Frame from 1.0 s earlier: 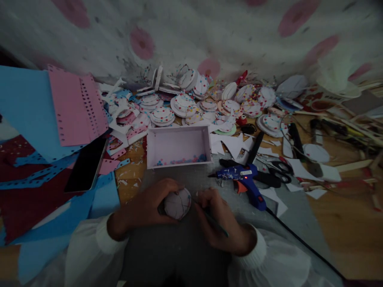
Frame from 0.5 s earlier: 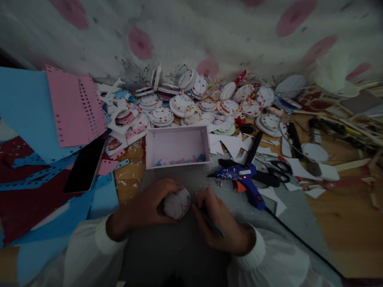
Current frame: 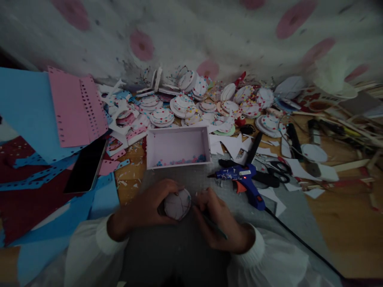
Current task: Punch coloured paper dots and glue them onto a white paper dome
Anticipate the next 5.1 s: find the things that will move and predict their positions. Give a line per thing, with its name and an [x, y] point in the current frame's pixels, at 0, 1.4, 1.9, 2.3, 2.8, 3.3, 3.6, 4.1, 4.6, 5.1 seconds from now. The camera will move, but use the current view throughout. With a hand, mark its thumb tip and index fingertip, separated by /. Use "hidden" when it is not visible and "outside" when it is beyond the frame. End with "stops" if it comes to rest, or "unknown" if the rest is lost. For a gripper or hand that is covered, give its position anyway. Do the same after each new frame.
white paper dome: [178, 204] [177, 199] [176, 200] [175, 201] [173, 223] [174, 224] [174, 224] [174, 224] [172, 216] [170, 218]
teal-handled tweezers: [212, 222] [230, 186] [201, 160] [194, 159] [233, 178] [208, 194] [212, 194] [210, 193] [232, 200] [193, 227]
left hand: [177, 226]/[184, 190] [175, 208]/[169, 166] [175, 209]/[172, 170] [175, 209]/[170, 168] [171, 207]/[179, 189] [171, 192]/[173, 193] [172, 192]/[173, 195] [172, 193]/[175, 195] [174, 209]/[183, 198] [173, 196]/[174, 206]
right hand: [199, 210]/[202, 213] [213, 179]/[214, 172] [191, 161]/[186, 162] [188, 159]/[183, 159] [214, 175]/[213, 174] [193, 192]/[191, 193] [194, 193]/[193, 192] [195, 192]/[194, 193] [213, 192]/[210, 192] [189, 219]/[173, 212]

